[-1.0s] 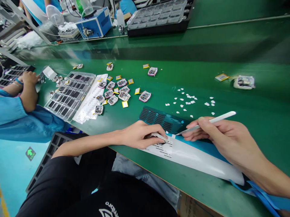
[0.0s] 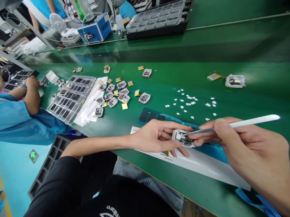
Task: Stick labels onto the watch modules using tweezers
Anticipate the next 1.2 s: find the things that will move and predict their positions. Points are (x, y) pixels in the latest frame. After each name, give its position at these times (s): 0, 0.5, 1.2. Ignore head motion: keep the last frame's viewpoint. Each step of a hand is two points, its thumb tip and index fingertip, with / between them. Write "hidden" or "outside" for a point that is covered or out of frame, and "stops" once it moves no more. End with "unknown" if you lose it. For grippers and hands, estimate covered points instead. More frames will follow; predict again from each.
metal tweezers: (233, 125) (232, 126) (204, 130)
white watch module with battery: (183, 138) (182, 138) (159, 123)
left hand: (185, 147)/(195, 130) (186, 148)/(193, 132) (160, 121)/(161, 122)
right hand: (212, 119)/(197, 135) (210, 120)/(195, 136) (190, 128)/(183, 133)

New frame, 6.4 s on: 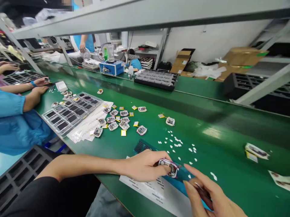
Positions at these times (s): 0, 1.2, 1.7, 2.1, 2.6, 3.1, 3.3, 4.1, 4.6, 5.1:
metal tweezers: (202, 190) (195, 192) (188, 202) (183, 211) (191, 186) (187, 180) (186, 178) (194, 181) (192, 180) (198, 177)
pink watch module with battery: (168, 168) (164, 170) (165, 173) (163, 174) (162, 180) (163, 179) (163, 179) (166, 167) stops
left hand: (171, 171)/(168, 170) (166, 173)/(172, 171) (165, 173)/(168, 168) (172, 181)/(166, 171) (168, 184)/(168, 177) (169, 183)/(168, 176) (170, 182)/(168, 177) (169, 167)/(165, 166) (169, 166)/(164, 166) (168, 165)/(167, 162)
right hand: (187, 180)/(181, 160) (178, 177)/(174, 169) unknown

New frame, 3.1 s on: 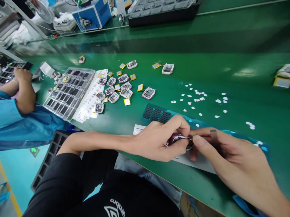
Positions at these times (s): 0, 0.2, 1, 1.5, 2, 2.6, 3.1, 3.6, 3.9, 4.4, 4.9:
metal tweezers: (214, 139) (213, 137) (224, 136) (220, 136) (232, 131) (238, 131) (241, 131) (240, 131) (239, 134) (239, 143) (244, 129)
pink watch module with battery: (179, 141) (178, 141) (182, 128) (182, 127) (181, 127) (189, 137) (189, 139) (188, 140) (189, 143) (191, 142) (172, 99)
left hand: (188, 143)/(185, 137) (188, 143)/(186, 137) (187, 127)/(181, 126) (186, 126)/(180, 126) (185, 125)/(183, 121) (193, 147)/(201, 133) (192, 149)/(201, 135) (190, 148)/(202, 137) (186, 143)/(199, 137) (188, 141)/(202, 138) (171, 98)/(175, 100)
right hand: (190, 137)/(184, 141) (185, 136)/(182, 140) (204, 125)/(194, 140) (199, 126)/(192, 142) (207, 129)/(204, 139) (216, 121)/(206, 141) (212, 123)/(202, 140) (214, 124)/(204, 144) (214, 125)/(205, 147) (247, 135)/(225, 145) (230, 127)/(205, 130)

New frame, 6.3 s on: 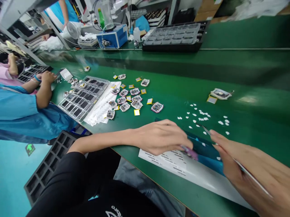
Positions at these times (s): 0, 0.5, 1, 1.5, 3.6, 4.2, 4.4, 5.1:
metal tweezers: hidden hidden (197, 163) (199, 173) (222, 177) (221, 176) (214, 178) (204, 172)
pink watch module with battery: (189, 152) (176, 119) (176, 125) (176, 128) (150, 84) (143, 80) stops
white watch module with battery: (145, 83) (145, 83) (145, 83) (145, 83) hidden (195, 143) (194, 144) (177, 140)
left hand: (183, 140)/(186, 143) (186, 123)/(171, 120) (192, 130)/(169, 127) (192, 132)/(168, 129) (150, 82)/(150, 80) (206, 150)/(199, 137) (203, 152)/(199, 140) (199, 143)/(186, 134)

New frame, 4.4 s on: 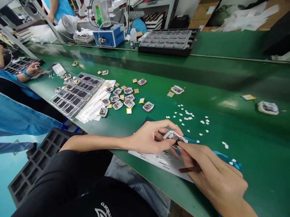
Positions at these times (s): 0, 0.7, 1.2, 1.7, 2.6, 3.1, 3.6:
metal tweezers: (190, 169) (182, 164) (177, 150) (183, 159) (191, 152) (216, 146) (209, 179)
white watch module with battery: (175, 139) (158, 135) (154, 125) (158, 126) (162, 128) (172, 133) (165, 135)
left hand: (183, 147)/(181, 136) (179, 138)/(170, 131) (174, 129)/(167, 125) (169, 136)/(170, 133) (169, 139)/(167, 137) (177, 132)/(179, 133) (173, 141)/(175, 145)
right hand: (183, 148)/(177, 138) (187, 150)/(172, 137) (185, 136)/(168, 127) (181, 142)/(172, 133) (171, 137)/(167, 131) (196, 135)/(187, 152) (190, 162)/(185, 166)

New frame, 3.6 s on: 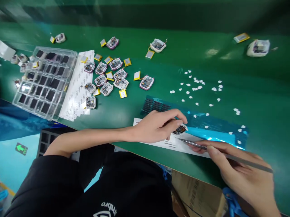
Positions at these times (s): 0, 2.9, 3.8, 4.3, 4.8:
metal tweezers: (224, 155) (224, 130) hidden hidden (217, 138)
white watch module with battery: (179, 128) (179, 104) (201, 135) (191, 102) (175, 93)
left hand: (183, 123)/(185, 126) (181, 100)/(186, 102) (188, 124)/(191, 128) (188, 92)/(188, 95) (178, 96)/(167, 97)
right hand: (202, 142)/(194, 143) (196, 123)/(187, 120) unknown

